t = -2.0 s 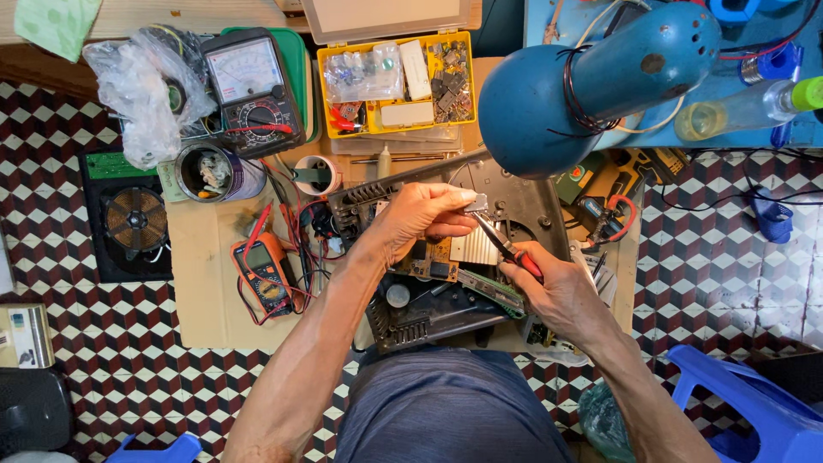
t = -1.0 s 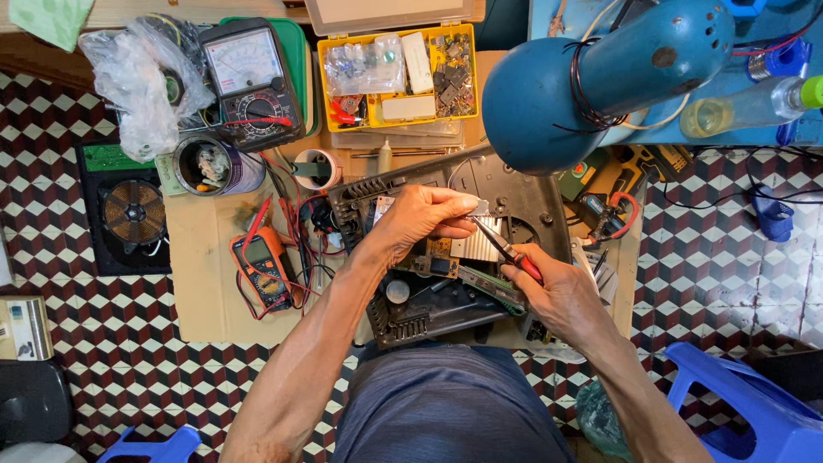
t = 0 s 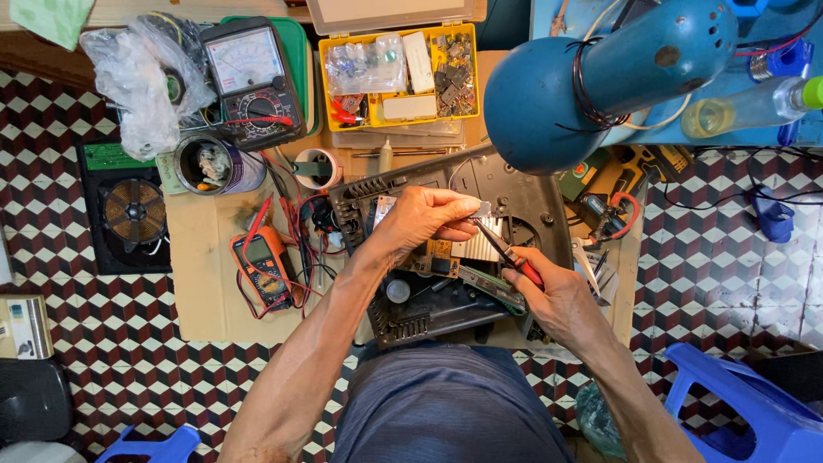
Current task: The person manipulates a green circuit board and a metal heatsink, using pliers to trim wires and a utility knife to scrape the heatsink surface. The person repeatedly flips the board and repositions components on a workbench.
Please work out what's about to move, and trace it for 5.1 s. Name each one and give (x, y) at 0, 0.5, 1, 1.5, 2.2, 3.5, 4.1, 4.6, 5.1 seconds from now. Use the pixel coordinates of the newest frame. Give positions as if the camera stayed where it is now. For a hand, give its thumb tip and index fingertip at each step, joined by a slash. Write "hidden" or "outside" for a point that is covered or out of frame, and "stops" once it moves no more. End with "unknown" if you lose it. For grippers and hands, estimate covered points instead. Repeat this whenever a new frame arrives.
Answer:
red-handled needle-nose pliers: (509, 257) (509, 260) (511, 263) (511, 263) (509, 268) (498, 271) stops
small dark electronic component with metal legs: (482, 208) (484, 212) (486, 216) (484, 215) (486, 221) (468, 200) (463, 198) (473, 207) (470, 208)
left hand: (470, 204)/(478, 208) (470, 207)/(478, 209) (472, 211)/(480, 211) (472, 209)/(479, 213) (473, 216)/(482, 214) (459, 212)/(460, 196) (460, 206)/(460, 201) (470, 216)/(464, 209) (470, 221)/(463, 212)
right hand: (511, 275)/(509, 259) (508, 279)/(505, 267) (506, 284)/(508, 277) (509, 280)/(510, 274) (504, 286)/(503, 283) (499, 276)/(481, 281) stops

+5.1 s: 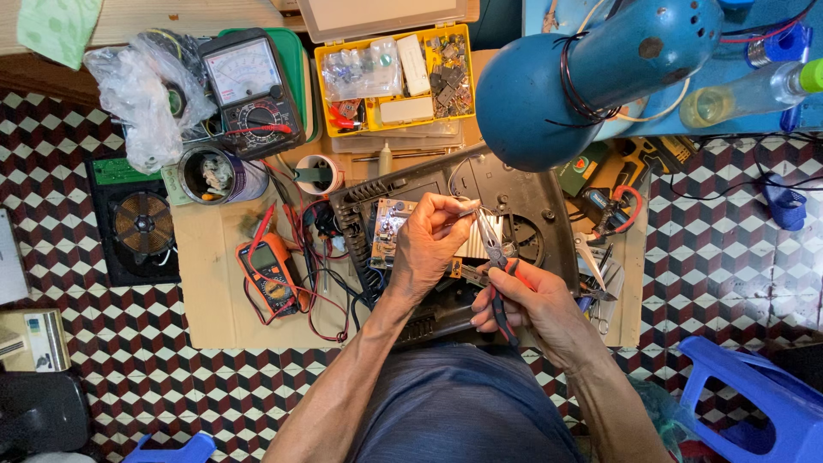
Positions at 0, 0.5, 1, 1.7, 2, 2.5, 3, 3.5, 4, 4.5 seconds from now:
small dark electronic component with metal legs: (469, 206) (469, 207) (469, 211) hidden hidden hidden hidden hidden (457, 212) (454, 212)

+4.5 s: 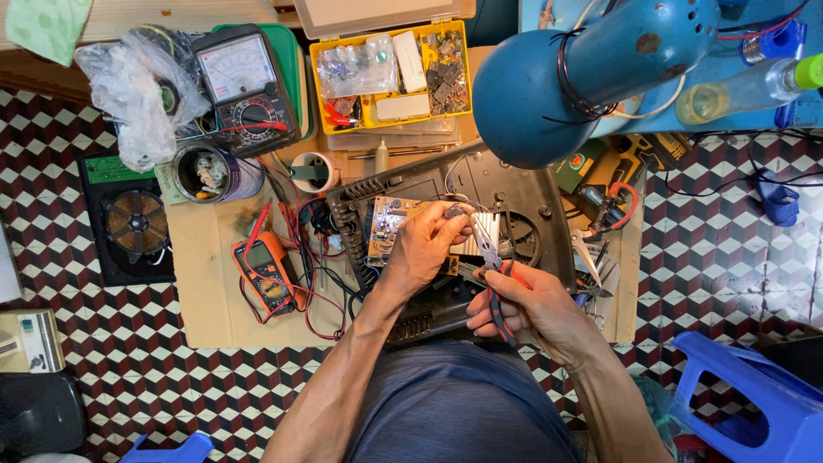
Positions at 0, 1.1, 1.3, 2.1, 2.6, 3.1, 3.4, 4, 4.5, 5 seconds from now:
red-handled needle-nose pliers: (494, 264) (495, 263) (495, 263) (497, 263) (495, 264) (503, 261) stops
small dark electronic component with metal legs: (454, 211) (457, 215) (458, 216) (461, 215) (463, 216) (466, 213) (466, 211) (470, 219) (477, 229) (475, 229)
left hand: (460, 218)/(468, 213) (465, 222)/(466, 213) (464, 224)/(464, 213) (467, 221)/(467, 212) (467, 222)/(469, 213) (471, 219)/(472, 210) (471, 218)/(475, 208) (476, 224)/(493, 230) (484, 235)/(498, 244) (482, 237)/(500, 242)
right hand: (495, 270)/(478, 280) (496, 269)/(487, 285) (494, 268)/(488, 284) (496, 269)/(482, 279) (491, 270)/(482, 281) (501, 268)/(490, 282) (504, 267)/(492, 281) (515, 269)/(491, 275) (519, 270)/(505, 281) (509, 278)/(500, 291)

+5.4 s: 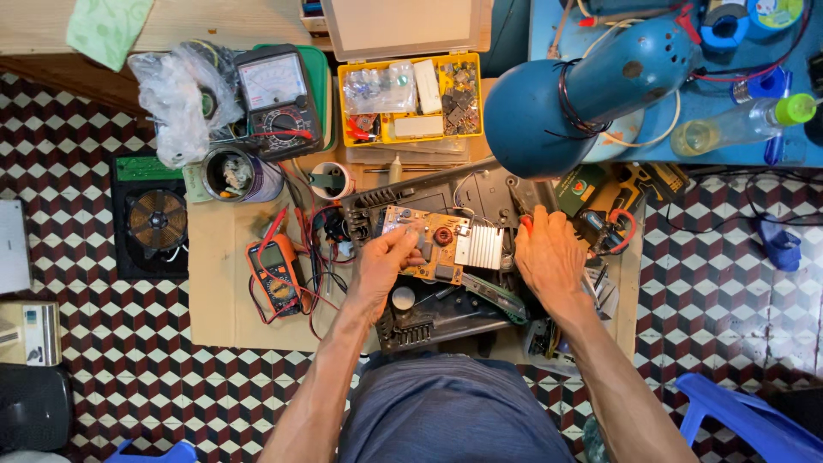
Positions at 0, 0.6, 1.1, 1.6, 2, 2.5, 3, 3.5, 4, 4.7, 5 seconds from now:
red-handled needle-nose pliers: (525, 219) (530, 203) stops
small dark electronic component with metal legs: (414, 226) (478, 280) (462, 254) (457, 246) (458, 236) (470, 236) (470, 240) stops
orange circuit board with metal heatsink: (441, 246) (441, 246) (441, 246) (428, 236) stops
left hand: (411, 236)/(422, 229) (461, 281)/(466, 281) (436, 287)/(432, 275) (436, 273)/(419, 264) (436, 260)/(430, 256) stops
right hand: (520, 227)/(536, 218) (490, 290)/(481, 270) (464, 268)/(460, 242) (458, 260)/(457, 233) (458, 250)/(459, 227) (465, 249)/(465, 231) (467, 255)/(465, 232) (469, 254)/(467, 230) (464, 257)/(461, 231) stops

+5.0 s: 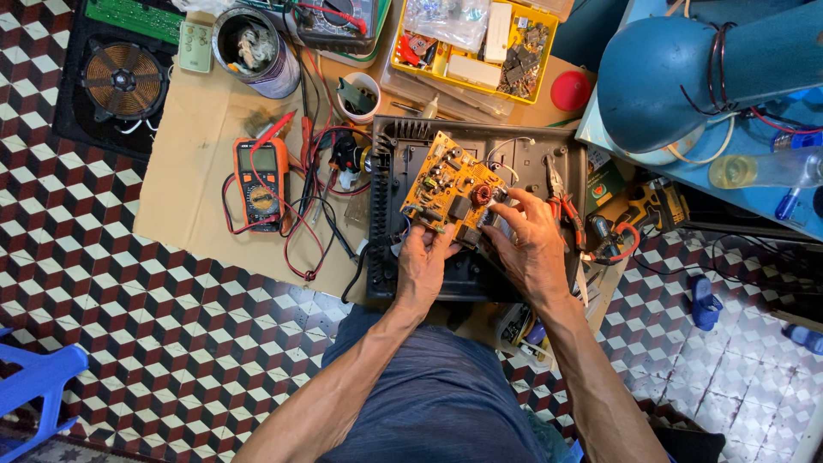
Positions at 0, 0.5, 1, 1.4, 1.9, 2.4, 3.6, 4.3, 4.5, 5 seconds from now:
small dark electronic component with metal legs: (502, 223) (500, 221) (497, 219) (500, 220) (500, 222) (503, 222) (512, 222) (533, 193) stops
left hand: (447, 229)/(447, 222) (447, 229)/(449, 220) (447, 229)/(448, 220) (448, 229)/(450, 223) (449, 230)/(451, 224) (448, 230)/(451, 225) (501, 224)/(512, 205) (515, 202)/(530, 173) (519, 201)/(531, 173) (518, 198)/(527, 184)
right hand: (486, 233)/(493, 204) (487, 230)/(494, 205) (487, 229)/(494, 204) (490, 230)/(496, 204) (488, 230)/(497, 205) (487, 230)/(495, 208) (507, 246)/(516, 209) (526, 210)/(543, 176) stops

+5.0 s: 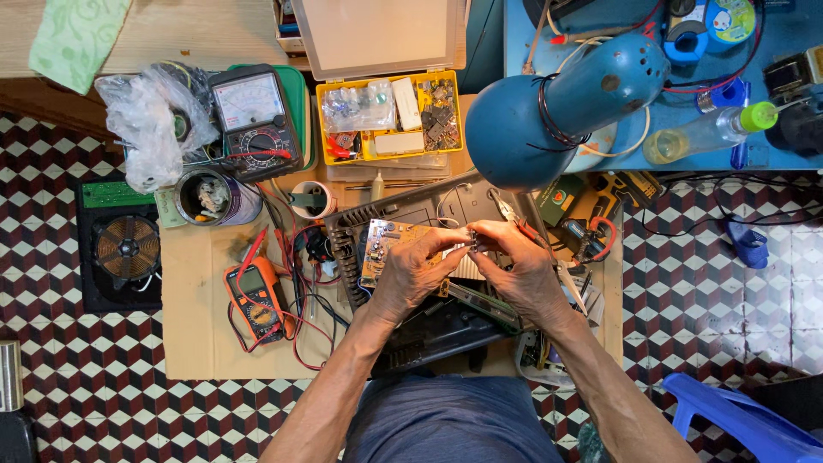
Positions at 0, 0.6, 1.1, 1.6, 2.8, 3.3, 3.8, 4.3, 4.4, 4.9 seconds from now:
small dark electronic component with metal legs: (476, 240) (474, 248) (473, 249) (472, 251) stops
left hand: (462, 253)/(464, 239) (461, 256)/(463, 245) (460, 258)/(464, 247) (459, 260)/(461, 249) (455, 267)/(462, 241) (456, 274)/(455, 263) stops
right hand: (473, 255)/(474, 226) (472, 264)/(472, 232) (470, 267)/(471, 235) (468, 269)/(470, 237) (469, 274)/(467, 240) (469, 271)/(470, 240) stops

